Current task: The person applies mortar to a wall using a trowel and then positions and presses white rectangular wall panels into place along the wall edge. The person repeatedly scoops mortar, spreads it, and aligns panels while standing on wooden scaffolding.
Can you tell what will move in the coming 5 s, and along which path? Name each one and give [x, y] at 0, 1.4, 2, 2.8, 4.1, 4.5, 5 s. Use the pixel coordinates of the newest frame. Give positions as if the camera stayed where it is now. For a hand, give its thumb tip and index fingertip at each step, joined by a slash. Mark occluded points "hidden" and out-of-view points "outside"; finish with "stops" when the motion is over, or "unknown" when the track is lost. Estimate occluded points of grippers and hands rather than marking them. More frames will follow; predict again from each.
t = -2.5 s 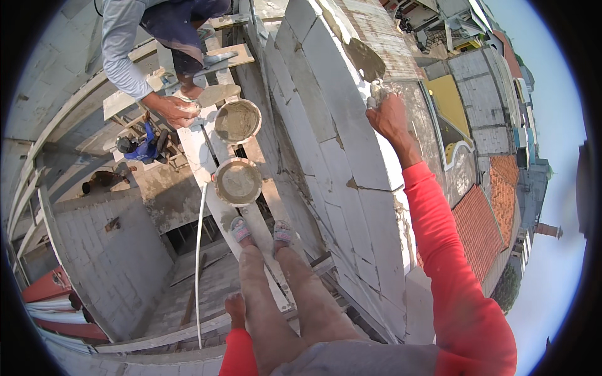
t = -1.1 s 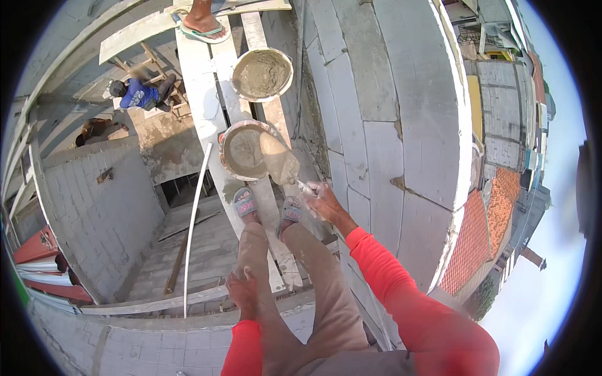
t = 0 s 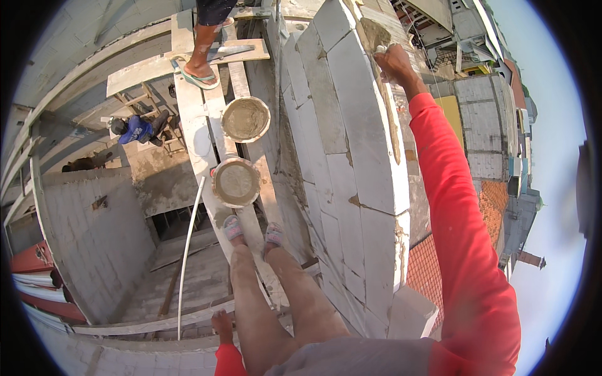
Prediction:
pointed mortar trowel: [376, 39] [406, 178] [375, 160] [329, 248] [353, 348] [377, 349] [376, 352]
left hand: [223, 309]/[223, 312] [225, 294]/[223, 298] [223, 298]/[224, 300] [200, 285]/[203, 284] [335, 247]/[332, 242] [295, 227]/[291, 221] [235, 214]/[234, 208]
right hand: [377, 57]/[385, 70] [399, 211]/[406, 205] [367, 202]/[372, 198] [328, 267]/[332, 266] [346, 349]/[341, 347] [377, 353]/[378, 348] [378, 356]/[377, 353]

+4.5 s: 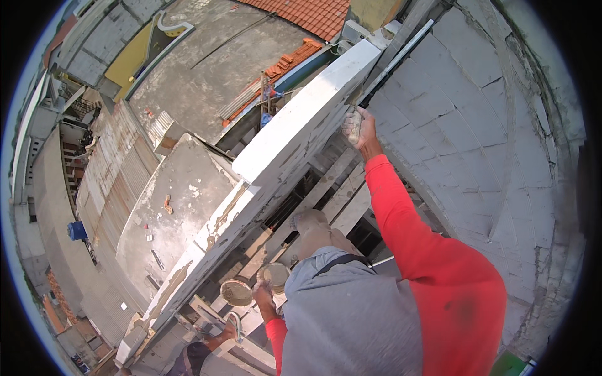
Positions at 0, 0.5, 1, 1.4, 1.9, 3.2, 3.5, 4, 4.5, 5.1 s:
pointed mortar trowel: [353, 115] [359, 107] [327, 144] [297, 168] [307, 180] [283, 236] [277, 255] [281, 240] [277, 267] [278, 267]
left hand: [263, 281]/[263, 278] [278, 311]/[277, 307] [277, 310]/[273, 305] [287, 315]/[287, 312] [301, 322]/[299, 320] [299, 308]/[296, 305] [327, 303]/[324, 303] [398, 248]/[398, 247] [356, 264]/[358, 260] [337, 270]/[340, 272]
right hand: [359, 108]/[350, 115] [365, 98]/[359, 107] [329, 137]/[325, 146] [297, 165]/[293, 176] [308, 174]/[304, 182] [282, 241]/[288, 250] [286, 258]/[292, 258] [288, 244]/[283, 234] [283, 262]/[277, 257] [236, 279]/[232, 274]

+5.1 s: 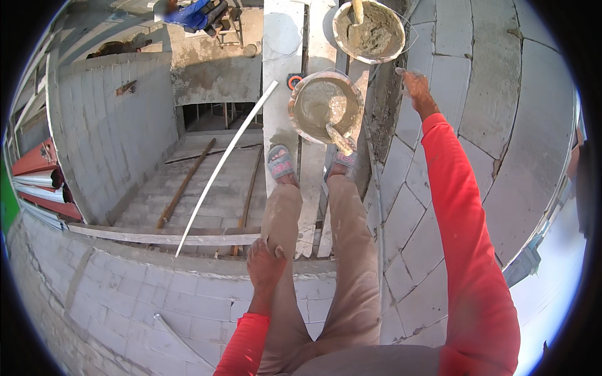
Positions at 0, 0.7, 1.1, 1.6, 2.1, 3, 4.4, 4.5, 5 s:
bucket of thick mortar: [369, 31] [358, 28] [314, 28] [306, 38] stops
left hand: [279, 249]/[263, 237] [284, 247]/[271, 242] [287, 245]/[271, 241] [291, 243]/[275, 241] [285, 239]/[272, 237] [255, 251]/[247, 247] [164, 138]/[164, 128] [157, 145]/[158, 135] [260, 318]/[261, 317]
right hand: [396, 73]/[398, 70] [379, 6]/[378, 11] [332, 12]/[332, 21] [358, 45]/[370, 46] [377, 232]/[384, 225] [374, 262]/[382, 251] [395, 257]/[395, 252] [397, 257]/[396, 252] [416, 220]/[409, 213]

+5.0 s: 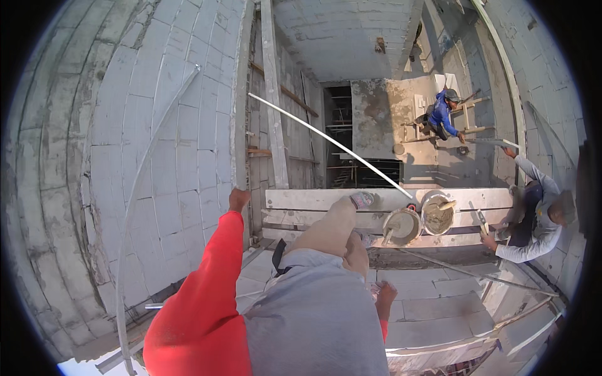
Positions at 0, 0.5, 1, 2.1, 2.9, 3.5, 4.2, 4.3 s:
short wooden plank: [492, 143] [492, 143] [492, 143] [494, 153] [367, 44] [228, 89] [178, 193] [177, 196]
left hand: [246, 192]/[239, 191] [216, 275]/[212, 278] [290, 253]/[292, 248] [497, 190]/[496, 179] [437, 103]/[409, 117] [287, 154]/[271, 178] [217, 222]/[219, 236] [213, 226]/[216, 238]
right hand: [383, 283]/[381, 279] [415, 276]/[414, 274] [392, 275]/[389, 273] [342, 337]/[343, 337] [367, 347]/[365, 349] [368, 347]/[363, 353] [390, 336]/[391, 341] [393, 332]/[395, 336]

